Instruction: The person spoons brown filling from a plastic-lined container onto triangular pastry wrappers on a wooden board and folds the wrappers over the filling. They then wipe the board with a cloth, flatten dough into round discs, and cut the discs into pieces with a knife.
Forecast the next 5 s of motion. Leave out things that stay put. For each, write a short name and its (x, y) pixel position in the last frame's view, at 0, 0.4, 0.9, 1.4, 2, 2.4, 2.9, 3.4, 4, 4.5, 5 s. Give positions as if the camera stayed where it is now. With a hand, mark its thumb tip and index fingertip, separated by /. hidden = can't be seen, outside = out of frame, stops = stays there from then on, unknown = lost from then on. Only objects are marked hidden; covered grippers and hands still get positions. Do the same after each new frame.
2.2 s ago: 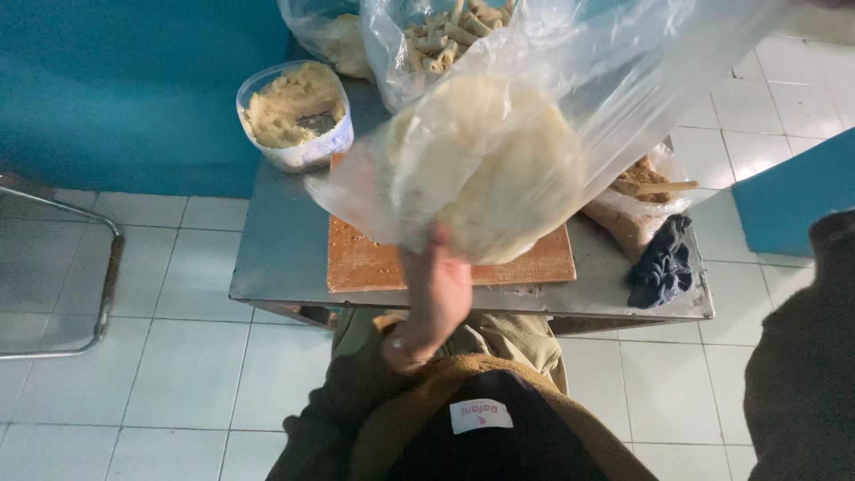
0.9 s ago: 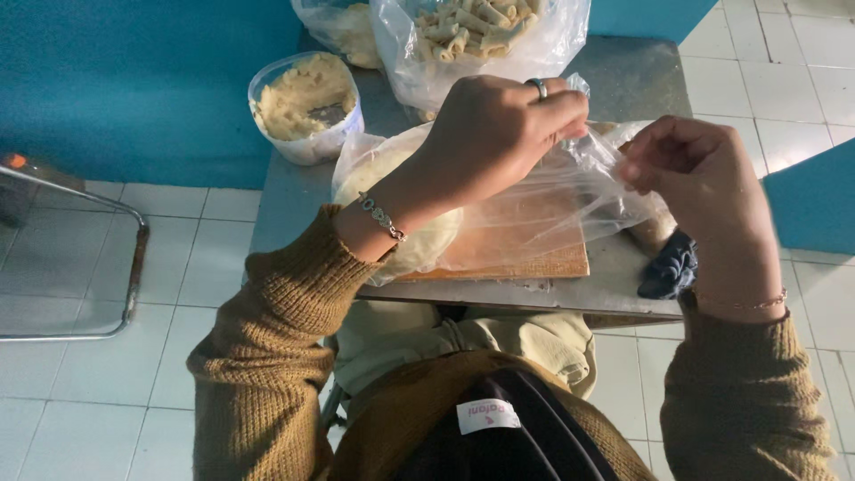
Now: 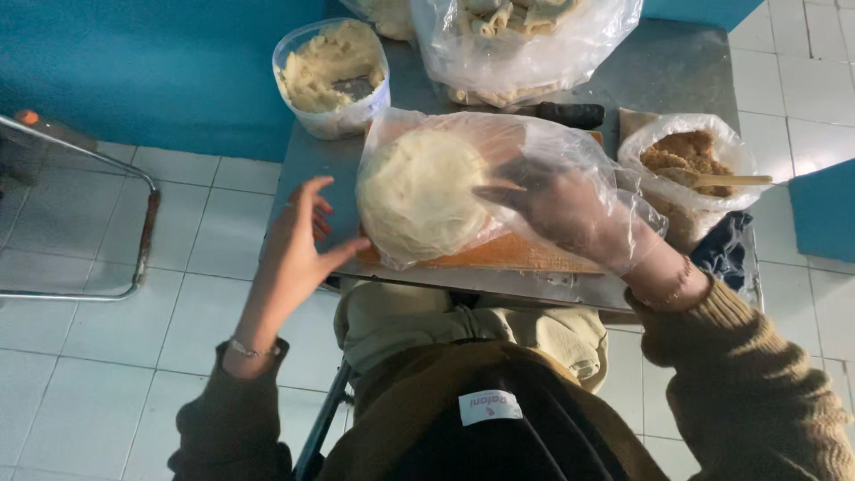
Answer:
clear plastic bag of pastry wrappers: (470, 190) (473, 191) (471, 189) (469, 189) (472, 189) (471, 181) (482, 180) (481, 176) (481, 170) (486, 165) (502, 162)
left hand: (372, 244)/(336, 177) (403, 266)/(378, 247) (370, 254)/(358, 257) (385, 266)/(374, 269) (400, 258)/(387, 261) (412, 238)/(350, 195) (432, 223)/(368, 159) (428, 205)/(370, 149) (421, 192)/(379, 157) (444, 198)/(392, 166) (417, 161)/(391, 117)
right hand: (503, 205)/(478, 185) (482, 239)/(440, 204) (483, 224)/(450, 207) (481, 244)/(442, 211) (471, 222)/(439, 206) (478, 195)/(456, 166) (492, 161)/(498, 163) (472, 170)/(449, 154) (480, 204)/(467, 172) (465, 203)/(462, 149) (516, 143)/(502, 100)

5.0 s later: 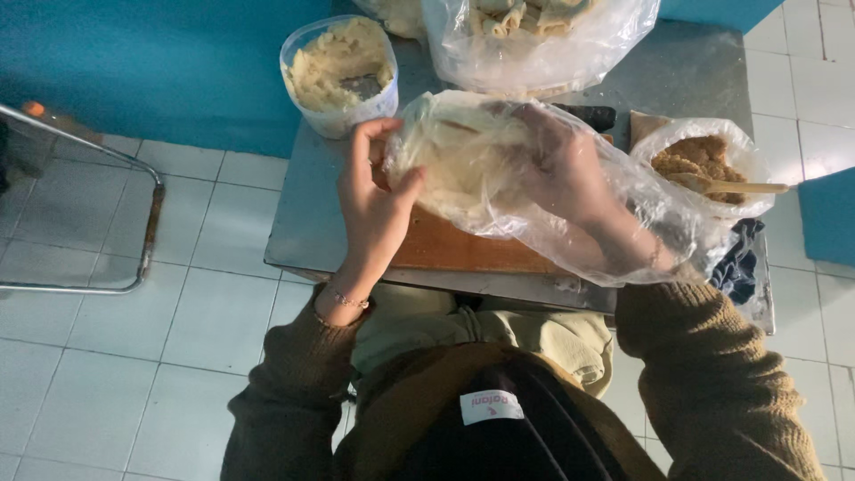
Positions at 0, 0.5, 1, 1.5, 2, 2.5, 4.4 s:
clear plastic bag of pastry wrappers: (501, 174) (490, 191) (485, 224) (446, 183) (464, 151) (230, 116) (676, 61)
stack of round pastry wrappers: hidden hidden hidden hidden (534, 239) (621, 199) (505, 198)
left hand: (421, 170)/(396, 129) (414, 164)/(403, 128) (484, 179)/(506, 146) (350, 113)/(359, 115) (413, 0)/(415, 3) (68, 50)/(62, 35) (441, 177)/(415, 148)
right hand: (516, 155)/(503, 114) (546, 188)/(537, 158) (484, 201)/(501, 161) (492, 187)/(510, 135) (535, 281)/(596, 247) (675, 215)/(718, 153) (705, 45)/outside

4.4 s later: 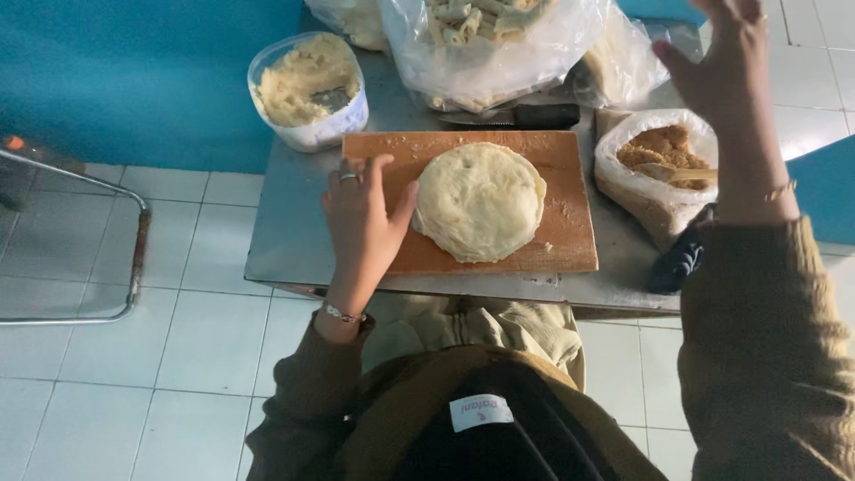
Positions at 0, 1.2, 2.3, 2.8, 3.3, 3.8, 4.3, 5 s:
stack of round pastry wrappers: hidden hidden hidden hidden (478, 187) (352, 157) (412, 204) (413, 208)
stack of round pastry wrappers: (480, 202) (495, 195) (510, 188) (510, 190) (519, 204) (682, 171) (681, 185) (679, 197)
left hand: (416, 186)/(388, 160) (467, 220)/(474, 169) (496, 220)/(467, 175) (499, 224)/(477, 182) (471, 208)/(443, 167) (321, 154)/(287, 100) (460, 269)/(471, 255) (404, 141)/(401, 126)
right hand: (656, 44)/outside (470, 248)/(506, 178) (500, 229)/(521, 183) (523, 223)/(525, 184) (547, 194)/(576, 136) (753, 193)/(784, 139) (755, 206)/(812, 158) (760, 218)/(756, 210)

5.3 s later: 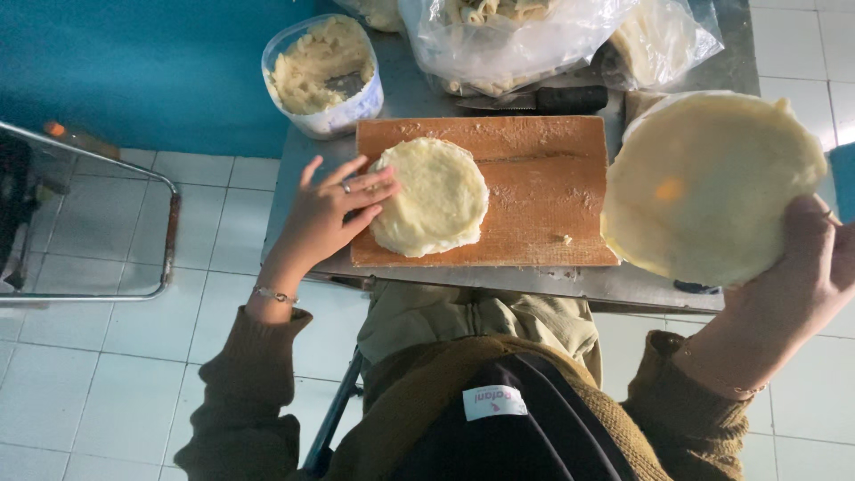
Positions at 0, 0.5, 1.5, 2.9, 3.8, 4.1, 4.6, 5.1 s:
stack of round pastry wrappers: (711, 190) (714, 188) (654, 172) (516, 275) (645, 222) (691, 182) (550, 197) (550, 197)
left hand: (382, 211)/(398, 190) (394, 224)/(392, 213) (422, 280)/(447, 237) (424, 292)/(446, 240) (424, 292)/(447, 237) (423, 292)/(445, 238) (416, 253)/(422, 202) (406, 209)/(387, 164)
right hand: (803, 212)/(791, 203) (811, 206)/(804, 213) (727, 155)/(714, 101) (542, 308)/(537, 309) (711, 235)/(723, 226) (746, 198)/(797, 181) (597, 171)/(618, 129) (550, 119)/(556, 85)

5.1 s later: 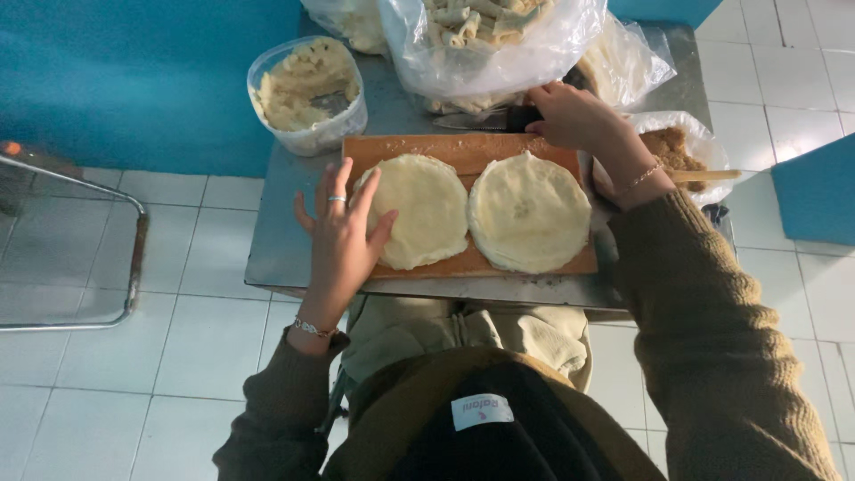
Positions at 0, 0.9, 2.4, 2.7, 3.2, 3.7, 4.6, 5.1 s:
black-handled knife: (506, 119) (610, 207) (539, 171) (542, 198) (548, 199) (551, 196) (538, 198) (540, 201)
left hand: (394, 216)/(376, 173) (498, 190)/(479, 176) (543, 272)/(547, 241) (569, 322)/(572, 309) (540, 297)/(530, 289) (485, 185)/(538, 172) (485, 174)/(529, 168) (488, 188)/(545, 179)
right hand: (527, 133)/(531, 101) (602, 257)/(598, 236) (540, 252)/(551, 196) (542, 248)/(553, 202) (550, 246)/(560, 197) (548, 235)/(554, 194) (539, 236)/(545, 194) (542, 243)/(548, 199)

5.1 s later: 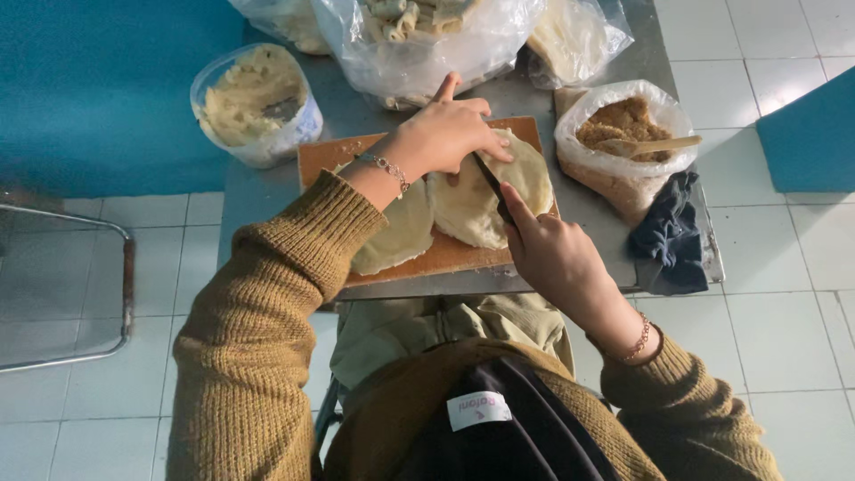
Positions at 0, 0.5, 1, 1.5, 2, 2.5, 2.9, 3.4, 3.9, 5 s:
half-round stack of pastry wrappers: hidden hidden hidden hidden (464, 201) (464, 197) (469, 199) (511, 214) (519, 162) (508, 175)
black-handled knife: (494, 186) (494, 188) (513, 223) (516, 237) (534, 271) (587, 300) (587, 198) (596, 177) (566, 105) (518, 112)
left hand: (450, 176)/(507, 161) (448, 176)/(507, 159) (447, 181)/(506, 159) (443, 182)/(503, 160) (450, 176)/(467, 124) (460, 164)/(447, 144) (470, 188)/(479, 142) (499, 237)/(470, 219) (493, 131)/(465, 89) (487, 139)/(478, 115)
right hand: (506, 230)/(506, 182) (509, 238)/(512, 188) (519, 261)/(519, 214) (530, 288)/(531, 237) (543, 320)/(547, 269) (607, 336)/(607, 276) (596, 257)/(630, 196) (539, 226)/(534, 205) (543, 163)/(544, 137) (524, 165)/(546, 142)

